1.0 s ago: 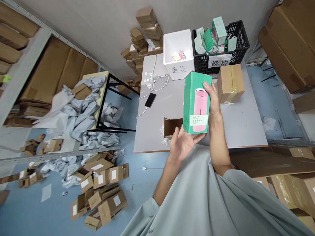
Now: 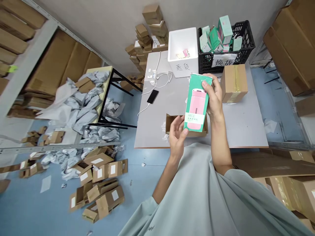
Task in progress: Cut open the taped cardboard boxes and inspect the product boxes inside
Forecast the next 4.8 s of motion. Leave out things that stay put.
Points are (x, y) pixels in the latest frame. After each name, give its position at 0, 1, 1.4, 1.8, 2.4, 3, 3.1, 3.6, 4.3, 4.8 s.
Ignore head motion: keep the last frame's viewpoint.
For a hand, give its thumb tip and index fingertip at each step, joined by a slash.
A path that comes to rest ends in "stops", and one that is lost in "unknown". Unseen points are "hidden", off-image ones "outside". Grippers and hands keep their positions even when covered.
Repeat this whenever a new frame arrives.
green and pink product box: (197, 103) (196, 105) (194, 108) (194, 111) (196, 113) (198, 116) (197, 116) (199, 119) (192, 124) (205, 110)
left hand: (187, 129)/(181, 117) (182, 125)/(182, 118) (174, 125)/(181, 121) (175, 127)/(173, 120) (179, 133)/(173, 122) (176, 128)/(179, 121) (178, 128)/(178, 120) (171, 122)/(174, 122) (171, 111)/(176, 112) (176, 107)/(179, 109)
right hand: (203, 82)/(201, 77) (195, 84)/(194, 75) (188, 86)/(188, 76) (180, 96)/(187, 84) (176, 97)/(191, 84) (186, 99)/(194, 91) (185, 101)/(195, 91) (190, 104)/(197, 97) (181, 129)/(180, 119) (209, 98)/(211, 100)

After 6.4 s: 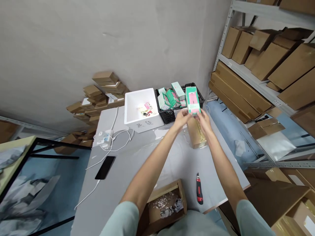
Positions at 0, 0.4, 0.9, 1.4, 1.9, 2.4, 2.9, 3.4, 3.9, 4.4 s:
open cardboard box: (161, 208) (161, 208) (161, 208) (158, 218) (159, 221) (158, 225) (155, 223) (157, 218) (155, 222) (158, 212)
clear bubble wrap piece: (127, 220) (127, 220) (127, 220) (127, 220) (133, 217) (105, 234) (166, 211) (157, 217) stops
left hand: (195, 111)/(188, 110) (178, 150)/(175, 147) (129, 227)/(119, 225) outside/(133, 230) (145, 233)/(138, 210) outside/(115, 223) (158, 220)/(171, 206) outside/(137, 222) outside (126, 234)/(133, 233)
right hand: (196, 109)/(195, 106) (197, 128)/(196, 128) (184, 206)/(185, 196) (184, 209)/(187, 202) (185, 211)/(191, 208) (185, 218)/(193, 205) (187, 216)/(189, 201) (189, 209)/(191, 200) (186, 213)/(189, 211) (191, 204)/(193, 201)

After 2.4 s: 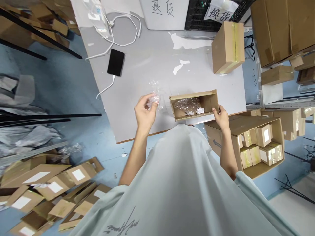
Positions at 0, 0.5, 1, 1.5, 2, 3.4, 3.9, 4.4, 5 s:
open cardboard box: (194, 106) (195, 103) (196, 100) (195, 101) (191, 101) (155, 133) (78, 205) outside outside
clear bubble wrap piece: (155, 98) (197, 102) (193, 101) (193, 101) (193, 101) (155, 134) (74, 215) outside outside
left hand: (158, 102)/(158, 97) (189, 107)/(199, 102) (180, 107)/(177, 101) (173, 113)/(170, 113) (163, 110)/(165, 114) (148, 147)/(144, 145) (88, 219)/(94, 210) outside outside

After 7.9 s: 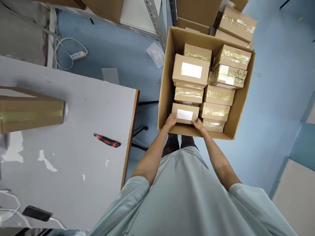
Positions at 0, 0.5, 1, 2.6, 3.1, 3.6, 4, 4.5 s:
taped cardboard box with white label: (185, 114) (188, 113) (106, 123) (77, 151) stops
taped cardboard box with white label: (191, 71) (191, 71) (191, 71) (191, 72) (180, 100) outside (48, 208) (74, 177)
left hand: (180, 118)/(174, 114) (175, 119)/(168, 108) (79, 142)/(70, 132) (181, 86)/(177, 77) (156, 106)/(145, 88) outside outside (80, 164)/(91, 149)
right hand: (191, 120)/(194, 118) (199, 125)/(200, 119) (98, 142)/(114, 122) unknown

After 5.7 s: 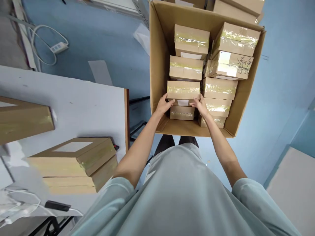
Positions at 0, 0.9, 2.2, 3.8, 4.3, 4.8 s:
taped cardboard box with white label: (184, 92) (47, 127) (64, 133) stops
taped cardboard box with white label: (186, 68) (186, 68) (186, 68) (185, 69) (182, 106) (121, 205)
left hand: (176, 101)/(170, 93) outside (193, 101)/(194, 89) (174, 83)/(170, 73) (165, 118)/(161, 107) (110, 219)/(98, 211)
right hand: (193, 95)/(198, 91) outside/(29, 121) (237, 87)/(240, 85) unknown

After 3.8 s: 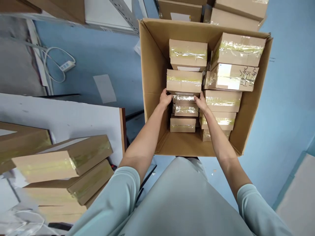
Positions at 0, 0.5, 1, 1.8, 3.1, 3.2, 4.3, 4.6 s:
taped cardboard box with white label: (69, 187) (69, 187) (69, 187) (69, 187) (69, 187) (69, 187) (71, 183) (18, 205)
taped cardboard box with white label: (62, 213) (62, 213) (62, 213) (62, 213) (42, 222) (31, 224) outside outside
taped cardboard box with white label: (184, 82) (180, 129) outside outside (66, 229) (52, 235) outside outside
left hand: (173, 97)/(170, 87) (162, 141)/(158, 128) outside outside outside outside (84, 204)/(94, 182) (28, 227)/(40, 205)

